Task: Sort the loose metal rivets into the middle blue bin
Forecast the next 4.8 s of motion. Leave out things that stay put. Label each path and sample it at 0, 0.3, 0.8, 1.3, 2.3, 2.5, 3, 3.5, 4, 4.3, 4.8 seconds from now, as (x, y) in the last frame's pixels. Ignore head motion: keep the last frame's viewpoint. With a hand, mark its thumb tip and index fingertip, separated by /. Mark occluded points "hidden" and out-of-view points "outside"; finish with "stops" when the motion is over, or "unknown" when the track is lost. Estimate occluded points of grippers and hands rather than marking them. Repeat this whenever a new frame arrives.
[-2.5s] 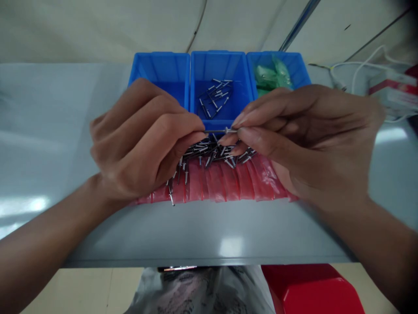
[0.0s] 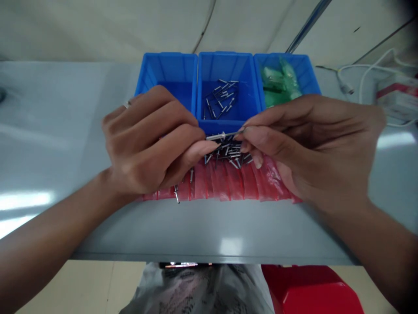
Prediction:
metal rivet: (223, 135) (230, 106) hidden hidden hidden hidden hidden hidden hidden hidden hidden
metal rivet: hidden hidden hidden hidden (226, 143) (227, 133) hidden hidden hidden hidden hidden
metal rivet: hidden hidden hidden hidden hidden hidden hidden hidden (224, 135) (224, 133) (237, 112)
left hand: (201, 146)/(200, 140) (192, 138)/(195, 146) (188, 135)/(192, 148) (193, 138)/(193, 143) (207, 148)/(199, 142) (189, 149)/(174, 162) (199, 143)/(176, 162) (201, 143)/(178, 164) (211, 154)/(201, 142) (209, 134)/(199, 132) (194, 139)/(180, 154)
right hand: (243, 128)/(255, 117) (271, 107)/(267, 77) (227, 158)/(214, 157) (227, 150)/(212, 150) (237, 143)/(248, 128) (241, 128)/(250, 117) (225, 159)/(210, 159) (231, 153)/(214, 153) (240, 134)/(241, 135) (240, 139)/(253, 125) (254, 112)/(263, 100)

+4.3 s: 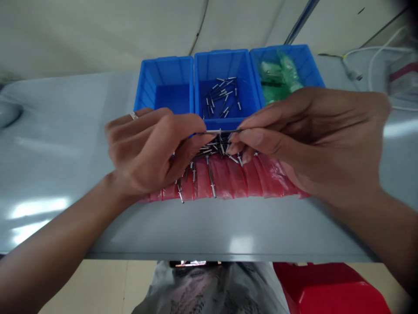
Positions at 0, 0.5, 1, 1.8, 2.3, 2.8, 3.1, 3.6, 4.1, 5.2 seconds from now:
metal rivet: (220, 132) (232, 111) hidden hidden hidden hidden hidden hidden hidden hidden
metal rivet: hidden hidden hidden (227, 135) (229, 135) (237, 100) hidden hidden hidden hidden
left hand: (207, 134)/(197, 133) (191, 140)/(180, 155) (196, 134)/(174, 163) (206, 144)/(202, 137) (196, 143)/(195, 143) unknown
right hand: (236, 137)/(247, 123) (249, 109)/(255, 97) (216, 169)/(207, 173) (243, 131)/(240, 121) (245, 129)/(256, 106) (261, 109)/(275, 75) (243, 135)/(222, 136) (227, 159)/(215, 158) (225, 155)/(213, 153) (237, 138)/(242, 124)

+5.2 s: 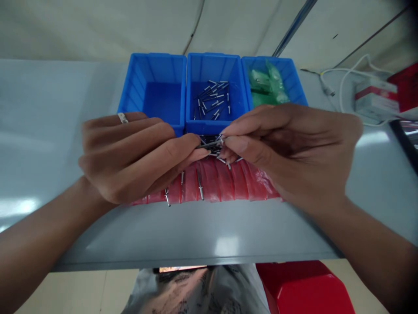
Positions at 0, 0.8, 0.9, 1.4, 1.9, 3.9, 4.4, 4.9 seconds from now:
metal rivet: (213, 143) (235, 83) hidden hidden hidden hidden hidden hidden
metal rivet: hidden hidden hidden hidden (209, 152) (219, 109) hidden hidden
metal rivet: hidden hidden hidden hidden hidden hidden (200, 154) (214, 132)
left hand: (181, 146)/(192, 141) (185, 160)/(169, 138) (189, 162)/(171, 138) (175, 146)/(163, 169) (174, 147)/(161, 168) (172, 139)/(172, 146) (187, 131)/(202, 112) (193, 137)/(201, 110)
right hand: (227, 141)/(232, 127) (257, 100)/(260, 77) (265, 100)/(260, 69) (219, 156)/(210, 157) (218, 158)/(212, 163) (265, 107)/(246, 93) (216, 154)/(207, 152) (228, 128)/(229, 132)

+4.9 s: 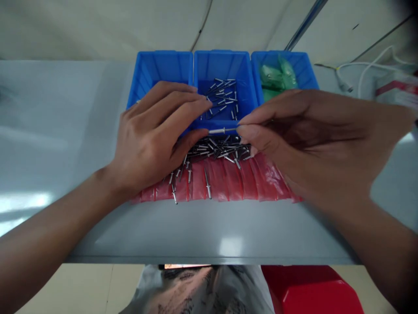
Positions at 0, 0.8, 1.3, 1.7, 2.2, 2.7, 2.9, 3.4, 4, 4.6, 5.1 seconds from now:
left hand: (201, 135)/(209, 108) (205, 150)/(197, 134) (189, 135)/(187, 136) (192, 136)/(189, 137) (191, 140)/(188, 141) (191, 139)/(186, 141) (194, 139)/(187, 143) (209, 147)/(210, 134) (201, 144)/(196, 138) (189, 139)/(189, 140) (189, 142)/(190, 142)
right hand: (239, 126)/(240, 130) (237, 136)/(250, 121) (224, 159)/(209, 152) (220, 156)/(208, 156) (222, 155)/(213, 158) (216, 158)/(204, 159) (218, 158)/(207, 162) (241, 131)/(242, 134) (235, 137)/(242, 129) (224, 157)/(209, 152) (228, 147)/(223, 156)

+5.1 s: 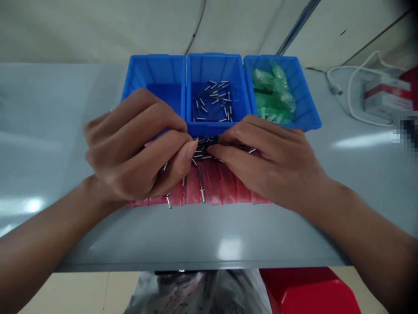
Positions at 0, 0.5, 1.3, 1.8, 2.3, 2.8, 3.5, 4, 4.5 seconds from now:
metal rivet: hidden hidden (215, 154) (217, 141) (227, 91) hidden hidden hidden hidden
left hand: (181, 146)/(183, 146) (188, 147)/(189, 142) (190, 147)/(190, 143) (193, 148)/(198, 143) unknown
right hand: (222, 150)/(217, 159) (218, 156)/(212, 156) (222, 152)/(216, 158) (229, 141)/(240, 133) (251, 111)/(258, 90) (243, 132)/(240, 124) (223, 162)/(209, 161) (229, 151)/(214, 157) (232, 139)/(224, 140)

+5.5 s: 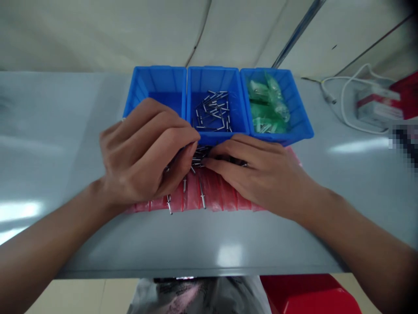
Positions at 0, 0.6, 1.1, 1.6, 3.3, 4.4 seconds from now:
metal rivet: hidden hidden hidden (219, 144) (227, 131) hidden
left hand: (188, 147)/(198, 140) (186, 138)/(198, 121) (186, 142)/(198, 132) (201, 158)/(203, 142) (190, 152)/(189, 142) (182, 141)/(185, 144)
right hand: (219, 163)/(206, 164) (221, 167)/(211, 167) (221, 168)/(208, 167) (236, 143)/(236, 137) (235, 135)/(225, 130) (219, 173)/(201, 171)

